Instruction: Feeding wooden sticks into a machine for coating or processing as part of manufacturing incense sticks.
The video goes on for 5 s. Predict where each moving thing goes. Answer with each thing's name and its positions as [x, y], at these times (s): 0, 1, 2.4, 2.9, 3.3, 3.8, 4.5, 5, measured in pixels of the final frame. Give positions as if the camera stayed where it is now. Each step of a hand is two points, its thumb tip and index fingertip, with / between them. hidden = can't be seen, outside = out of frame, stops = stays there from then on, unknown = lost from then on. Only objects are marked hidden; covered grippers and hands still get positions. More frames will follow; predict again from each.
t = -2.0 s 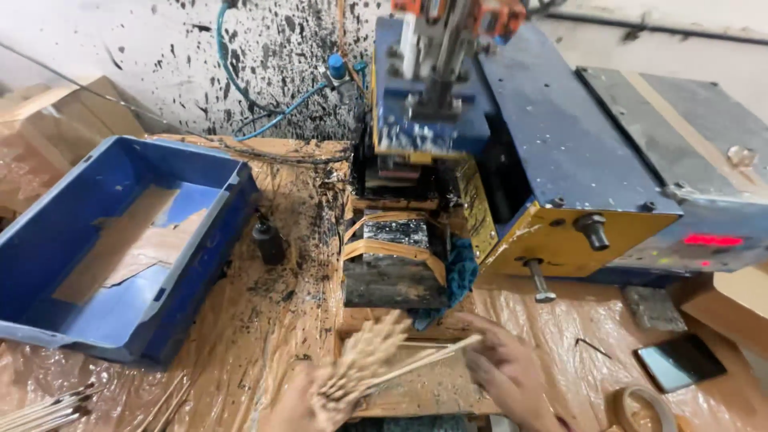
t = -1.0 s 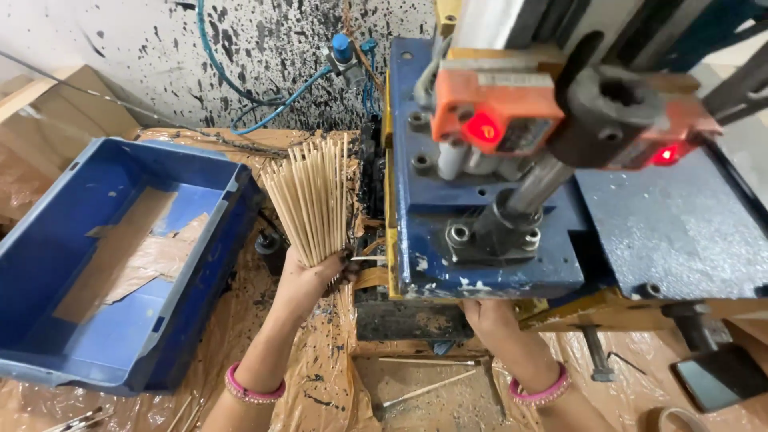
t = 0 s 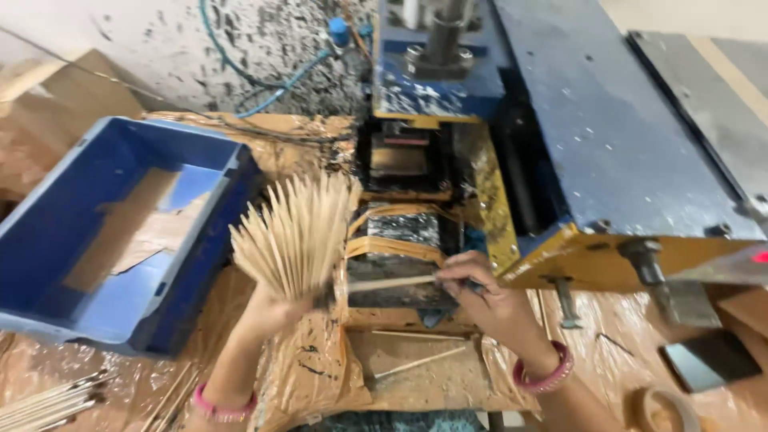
bundle of wooden sticks: [294, 240] [251, 278] [256, 238] [352, 285] [307, 171] [297, 191] [289, 243] [300, 173]
thin wooden stick: hidden hidden hidden [419, 311] [393, 226] [372, 228] hidden hidden
thin wooden stick: hidden hidden hidden hidden hidden hidden [392, 285] [367, 225]
left hand: [318, 291]/[326, 271] [304, 299]/[307, 289] [303, 282]/[305, 269] [345, 319]/[355, 302] [332, 225]/[335, 204] [330, 234]/[333, 220] [323, 290]/[327, 275] [335, 221]/[339, 209]
right hand: [452, 284]/[442, 272] [547, 323]/[548, 305] [509, 303]/[506, 293] [469, 308]/[461, 292] [452, 239]/[437, 220] [467, 249]/[457, 244] [443, 285]/[435, 271] [455, 251]/[443, 230]

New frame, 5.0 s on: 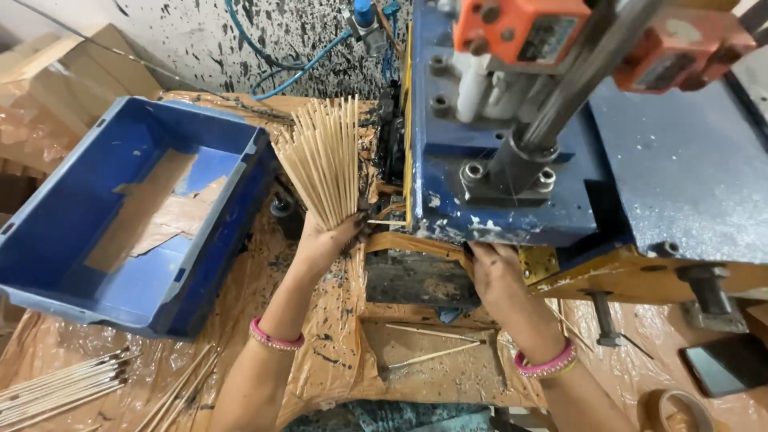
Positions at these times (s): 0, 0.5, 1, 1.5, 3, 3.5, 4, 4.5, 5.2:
bundle of wooden sticks: [324, 166] [282, 254] [310, 265] [332, 163] [330, 164] [286, 232] [317, 258] [326, 164] [305, 274]
thin wooden stick: hidden hidden [415, 294] [395, 217] hidden hidden hidden hidden hidden
thin wooden stick: hidden hidden hidden hidden [392, 222] [491, 258] hidden hidden hidden
thin wooden stick: hidden hidden hidden hidden hidden hidden [421, 297] [414, 225] hidden
left hand: [358, 217]/[362, 204] [322, 286]/[325, 275] [343, 309]/[348, 300] [365, 215]/[366, 202] [364, 214]/[366, 208] [330, 270]/[332, 259] [345, 304]/[351, 286] [358, 221]/[363, 211] [343, 308]/[348, 303]
right hand: [481, 254]/[469, 230] [568, 329]/[566, 310] [453, 294]/[448, 282] [486, 252]/[477, 235] [484, 255]/[470, 233] [555, 322]/[553, 304] [467, 303]/[461, 288] [480, 251]/[468, 232] [591, 351]/[598, 337]

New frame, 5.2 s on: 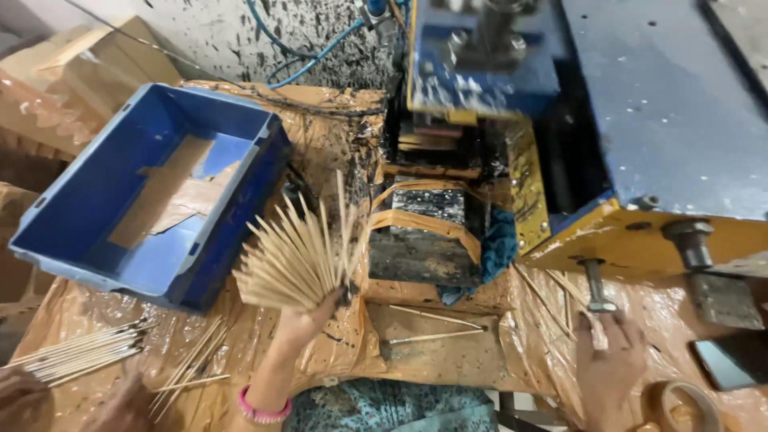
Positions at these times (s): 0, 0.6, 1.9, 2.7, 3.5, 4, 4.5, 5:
bundle of wooden sticks: [296, 260] [326, 317] [346, 323] [252, 274] [293, 152] [310, 157] [209, 302] [301, 209]
thin wooden stick: hidden [369, 287] [407, 300] [406, 282] [392, 200] [367, 204] hidden hidden
left hand: [336, 292]/[340, 287] [349, 357]/[350, 336] [354, 348]/[348, 343] [304, 302]/[304, 292] [335, 195]/[333, 183] [346, 199]/[348, 193] [273, 311]/[273, 306] [326, 257]/[329, 240]
right hand: [578, 319]/[584, 304] [371, 320]/[362, 307] [403, 310]/[394, 291] [449, 299]/[438, 284] [460, 215]/[434, 197] [470, 227]/[462, 208] [551, 319]/[550, 301] [455, 269]/[445, 255]

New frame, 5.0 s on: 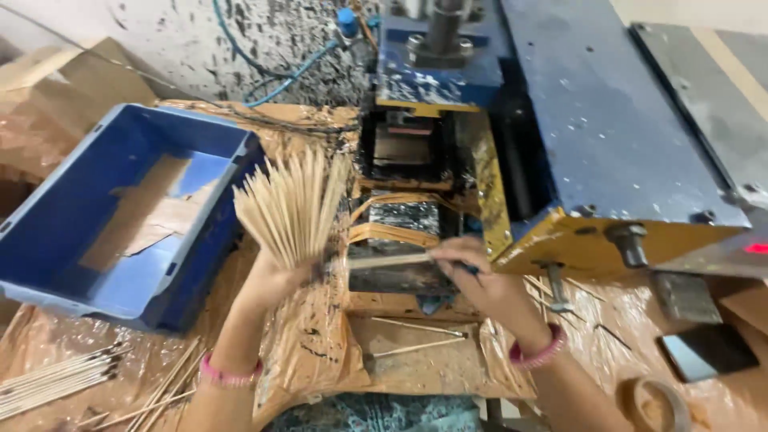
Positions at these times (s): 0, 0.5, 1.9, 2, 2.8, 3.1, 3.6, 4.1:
bundle of wooden sticks: [290, 211] [286, 166] [325, 268] [290, 244] [297, 162] [291, 164] [294, 159] [208, 278]
thin wooden stick: [394, 259] [344, 215] hidden hidden hidden hidden hidden hidden
thin wooden stick: hidden hidden [408, 293] [393, 277] [383, 206] [383, 206] [351, 204] hidden
left hand: [318, 259]/[321, 241] [326, 207]/[328, 199] [344, 309]/[345, 278] [326, 281]/[327, 253] [328, 204]/[331, 199] [326, 202]/[329, 196] [328, 197]/[332, 194] [273, 293]/[277, 287]
right hand: [446, 266]/[436, 252] [440, 237]/[437, 218] [464, 289]/[458, 280] [452, 276]/[444, 266] [447, 229]/[430, 205] [443, 224]/[429, 206] [442, 219]/[435, 205] [532, 297]/[530, 281]

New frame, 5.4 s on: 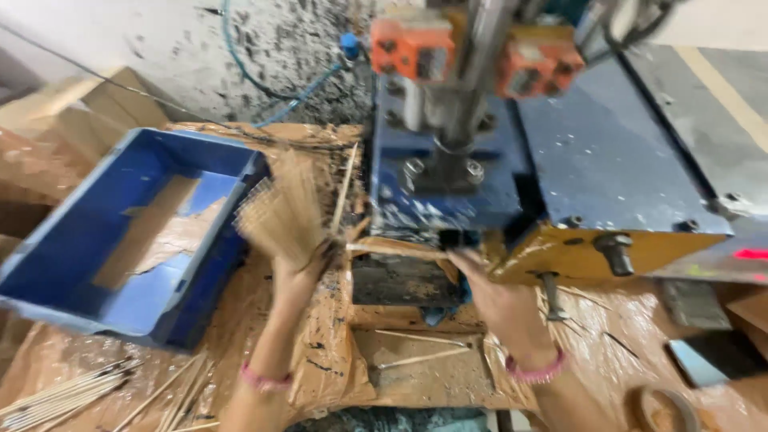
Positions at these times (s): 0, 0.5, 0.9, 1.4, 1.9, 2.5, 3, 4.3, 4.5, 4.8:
bundle of wooden sticks: [286, 214] [371, 335] [309, 176] [307, 177] [375, 338] [304, 178] [316, 196] [322, 178] [317, 199] [255, 299]
thin wooden stick: hidden [432, 341] [390, 227] [365, 224] hidden hidden hidden hidden hidden hidden
thin wooden stick: hidden hidden hidden hidden hidden hidden hidden [376, 228] [405, 242] hidden
left hand: [323, 250]/[327, 242] [353, 353]/[353, 329] [340, 224]/[342, 213] [338, 221]/[342, 218] [347, 357]/[352, 344] [334, 227]/[338, 215] [342, 242]/[346, 235] [349, 223]/[355, 216] [344, 241]/[349, 237] [306, 322]/[311, 316]
right hand: [482, 291]/[476, 276] [481, 342]/[471, 323] [449, 248]/[433, 227] [460, 250]/[456, 236] [533, 363]/[533, 362] [434, 240]/[424, 219] [473, 267]/[461, 247] [458, 254]/[452, 242] [477, 270]/[467, 254] [554, 346]/[556, 328]

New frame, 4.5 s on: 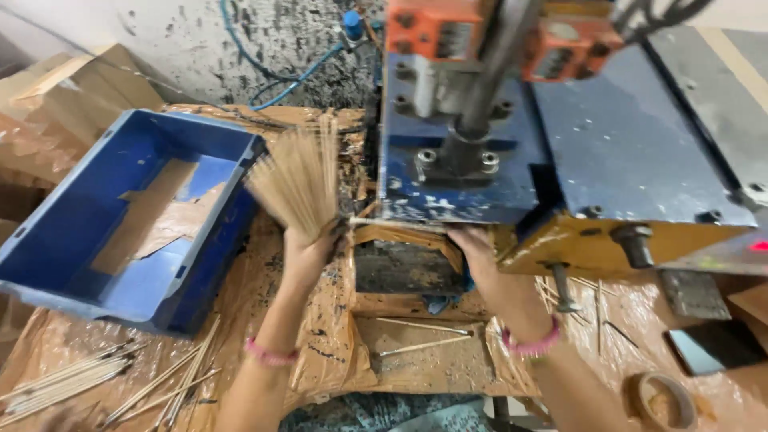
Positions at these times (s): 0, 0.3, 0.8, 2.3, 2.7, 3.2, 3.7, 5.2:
bundle of wooden sticks: [300, 182] [240, 291] [281, 166] [287, 172] [288, 157] [254, 229] [328, 252] [381, 327]
thin wooden stick: hidden hidden hidden [381, 227] [360, 207] hidden hidden hidden
left hand: [332, 226]/[336, 221] [296, 311]/[301, 304] [321, 217]/[322, 201] [319, 226]/[324, 213] [327, 201]/[332, 193] [299, 268]/[303, 259] [337, 293]/[341, 271] [367, 340]/[366, 329]
right hand: [471, 251]/[460, 235] [548, 324]/[550, 306] [443, 236]/[430, 222] [445, 244]/[433, 233] [444, 226]/[432, 206] [544, 293]/[540, 275] [464, 281]/[453, 271] [457, 302]/[451, 288]

